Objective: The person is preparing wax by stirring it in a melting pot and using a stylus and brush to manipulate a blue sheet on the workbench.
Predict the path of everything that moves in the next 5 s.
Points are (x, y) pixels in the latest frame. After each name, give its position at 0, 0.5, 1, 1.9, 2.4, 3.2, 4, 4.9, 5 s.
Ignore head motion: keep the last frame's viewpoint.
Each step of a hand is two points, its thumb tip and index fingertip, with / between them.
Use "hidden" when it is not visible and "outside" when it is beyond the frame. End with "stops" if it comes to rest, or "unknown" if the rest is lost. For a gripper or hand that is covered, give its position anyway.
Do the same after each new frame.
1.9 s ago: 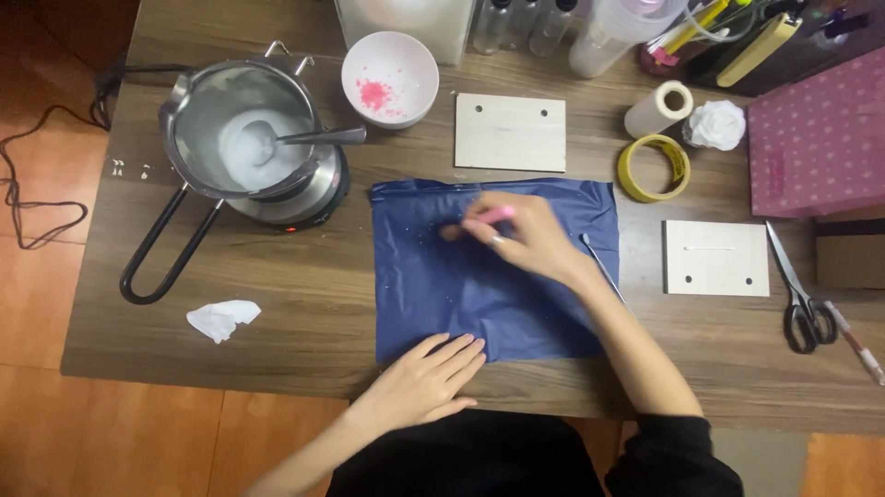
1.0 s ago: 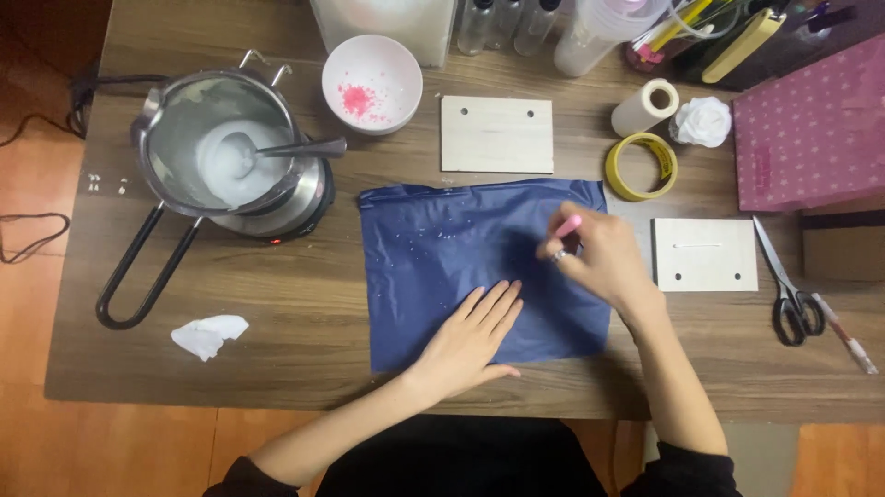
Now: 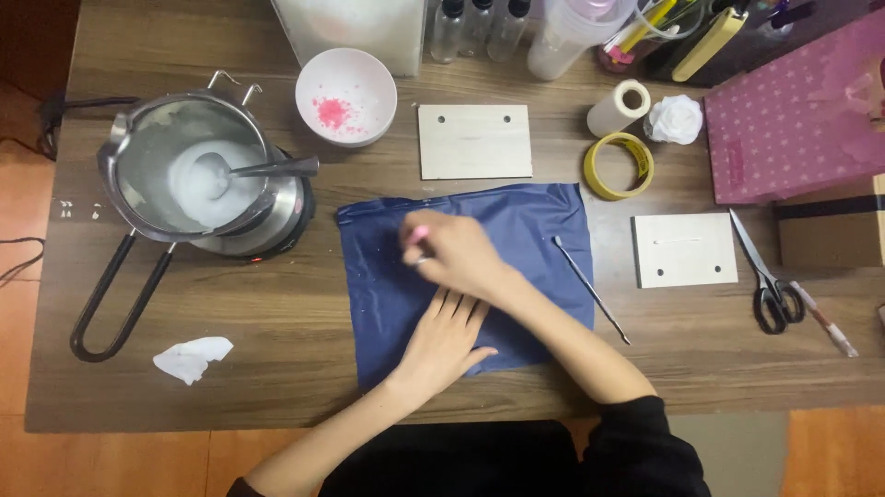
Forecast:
pink-handled brush: (418, 240) (516, 190) (506, 193) (515, 188) (442, 230) (378, 295) (413, 235) (476, 224) (537, 210)
left hand: (494, 353)/(490, 295) (493, 351)/(494, 287) (493, 352)/(493, 287) (493, 352)/(495, 287) (495, 365)/(489, 292) (416, 396)/(374, 342) (408, 380)/(375, 344) (403, 302)/(367, 244) (406, 303)/(375, 244)
right hand: (403, 247)/(408, 246) (495, 196)/(501, 197) (490, 200)/(495, 195) (503, 194)/(503, 192) (428, 230)/(435, 244) (360, 313)/(367, 307) (403, 232)/(411, 239) (462, 228)/(469, 223) (522, 207)/(529, 211)

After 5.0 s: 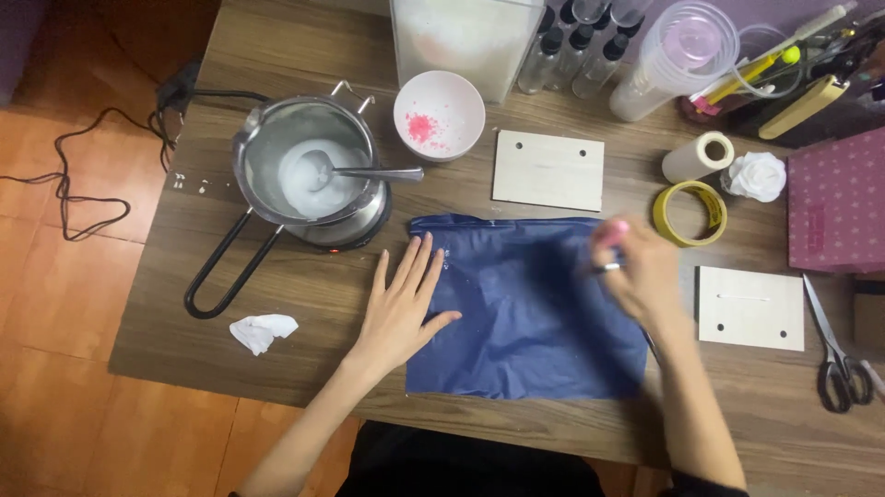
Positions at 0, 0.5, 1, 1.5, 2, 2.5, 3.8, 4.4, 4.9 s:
pink-handled brush: (606, 244) (645, 323) (695, 320) (663, 298) (661, 304) (697, 308) hidden hidden hidden
blue plastic sheet: (528, 308) (528, 308) (528, 308) (523, 307) (527, 312) (547, 310) (599, 114) (615, 35) (595, 25)
thin metal stylus: (639, 329) (639, 327) (688, 344) hidden hidden hidden (693, 350) stops
left hand: (462, 314)/(441, 253) (420, 266)/(414, 273) (411, 283)/(407, 283) (419, 288)/(406, 282) (418, 284)/(413, 290) (420, 289)/(430, 263) (313, 232)/(305, 156) (378, 234)/(360, 148) (379, 237)/(338, 147)
right hand: (592, 239)/(597, 244) (639, 324)/(656, 338) (686, 322)/(709, 337) (634, 302)/(666, 295) (645, 296)/(650, 301) (663, 288)/(662, 276) (797, 142)/(810, 118) (778, 131)/(790, 105) (741, 135)/(750, 112)

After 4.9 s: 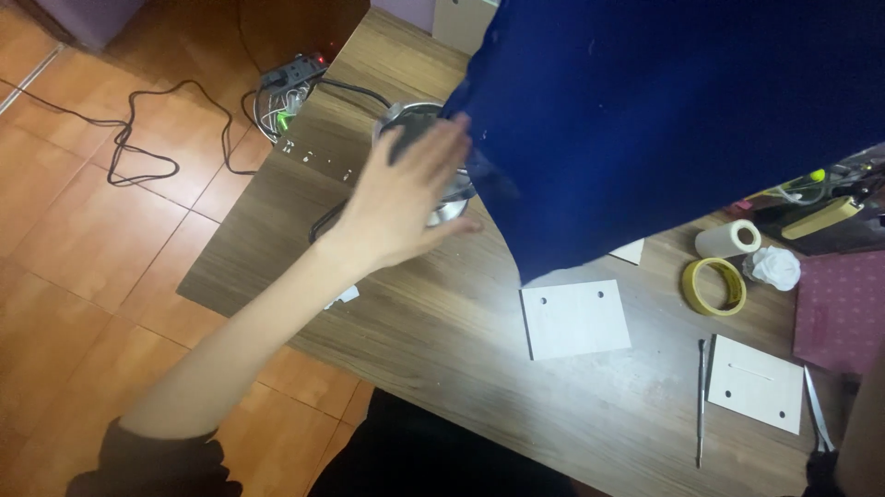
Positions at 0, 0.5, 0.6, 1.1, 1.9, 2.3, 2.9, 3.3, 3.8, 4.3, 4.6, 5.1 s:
pink-handled brush: hidden hidden hidden (686, 311) (720, 360) (693, 338) stops
blue plastic sheet: (664, 117) (736, 225) (742, 250) (581, 335) (569, 332) stops
thin metal stylus: (701, 403) (701, 403) (701, 403) (701, 403) (701, 403) (711, 394) (800, 489) (657, 343) (630, 333) (613, 350) (631, 342) (646, 331)
left hand: (488, 224)/(469, 148) (521, 319)/(532, 301) (526, 276)/(558, 287) (509, 279)/(494, 294) (518, 304)/(536, 255) (563, 361)/(578, 308) (570, 331)/(576, 288) (565, 312)/(571, 306) (570, 313)/(571, 315) (568, 309)/(578, 313) (574, 315)/(581, 318) (560, 326)/(539, 325)
right hand: (768, 232)/(776, 216) (845, 207)/(853, 189) (840, 227)/(850, 207) (670, 317)/(669, 290) (704, 356)/(729, 344) (697, 373)/(718, 370) (787, 462)/(801, 476) (652, 344)/(648, 341) (632, 334)/(630, 335) (600, 346)/(612, 360) (623, 344)/(626, 342) (664, 329)/(648, 328)

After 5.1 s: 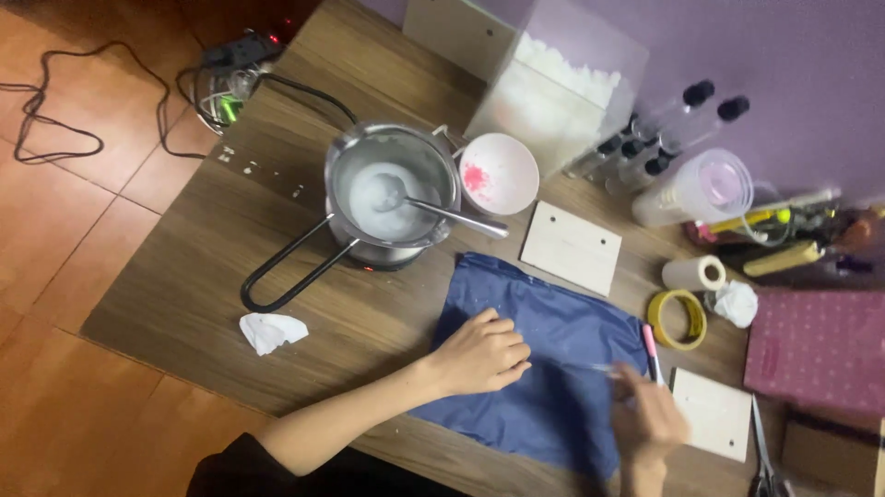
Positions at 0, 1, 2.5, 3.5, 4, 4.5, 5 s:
thin metal stylus: (615, 371) (558, 433) (603, 300) (591, 305) stops
left hand: (529, 364)/(507, 362) (532, 417)/(549, 380) (529, 404)/(551, 386) (532, 407)/(554, 389) (533, 408)/(554, 388) (543, 417)/(564, 377) (542, 417)/(564, 377)
right hand: (633, 368)/(617, 365) (572, 433)/(566, 403) (602, 303)/(597, 291) (589, 307)/(591, 304) stops

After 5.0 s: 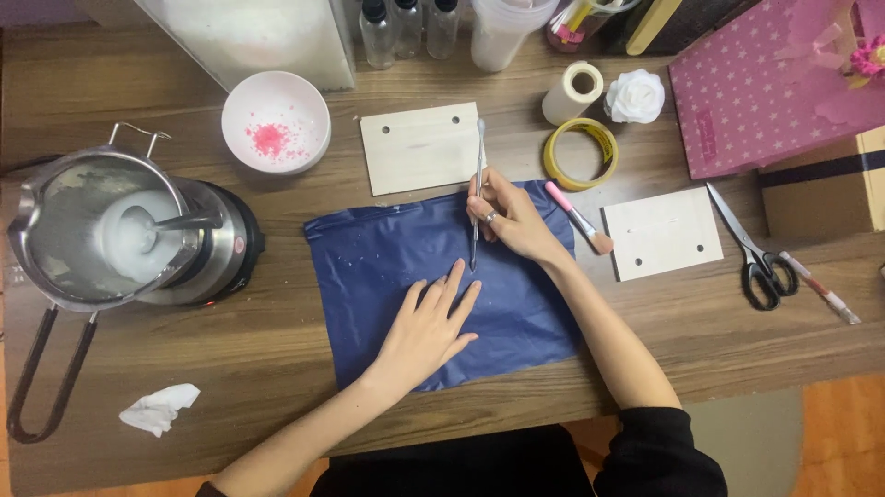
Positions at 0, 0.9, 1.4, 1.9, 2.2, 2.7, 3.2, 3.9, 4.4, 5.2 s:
thin metal stylus: (477, 195) (473, 198) (473, 198) (474, 196) (470, 199) (477, 194) (554, 255) (557, 271) (520, 337) (516, 339)
left hand: (478, 334)/(479, 286) (477, 333)/(480, 285) (478, 334)/(483, 285) (479, 334)/(481, 286) (478, 334)/(480, 286) (477, 334)/(480, 286) (432, 314)/(430, 281) (480, 323)/(474, 278) (471, 320)/(472, 279) (472, 320)/(470, 281)
right hand: (468, 199)/(469, 200) (463, 201)/(465, 202) (465, 201)/(469, 203) (463, 198)/(467, 201) (460, 205)/(466, 206) (465, 197)/(469, 198) (524, 225)/(538, 234) (516, 254)/(512, 241) (508, 331)/(506, 328) (502, 327)/(504, 321)

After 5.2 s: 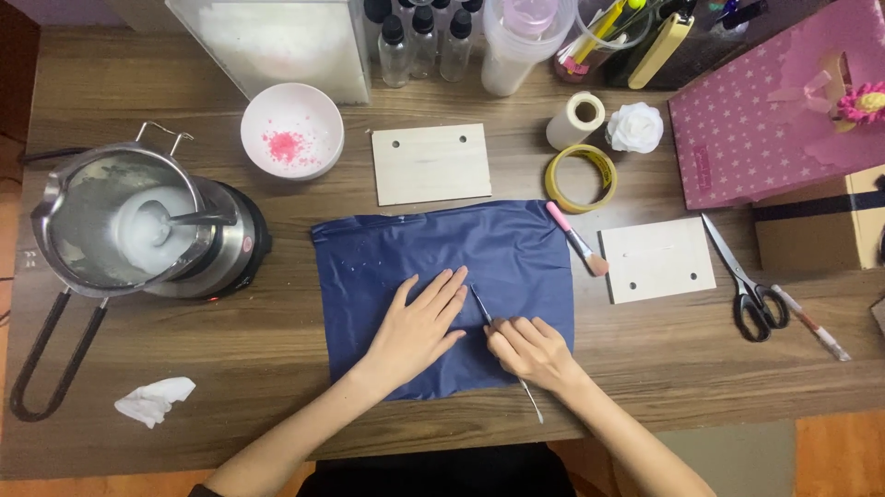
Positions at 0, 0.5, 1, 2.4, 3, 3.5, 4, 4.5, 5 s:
thin metal stylus: (506, 353) (504, 352) (504, 351) (442, 358) (400, 356) (478, 345) (501, 289) (486, 280) (449, 334)
left hand: (465, 332)/(464, 294) (465, 331)/(463, 294) (464, 331)/(463, 296) (396, 321)/(392, 306) (136, 259)/(153, 243) (131, 212)/(107, 216) (375, 270)/(394, 259) (382, 287)/(376, 287) (382, 294)/(380, 288)
right hand: (493, 340)/(496, 335) (490, 341)/(493, 338) (492, 338)/(491, 334) (419, 356)/(433, 356) (400, 360)/(393, 370) (460, 336)/(453, 331) (485, 269)/(473, 258) (476, 277)/(467, 277) (430, 326)/(420, 320)

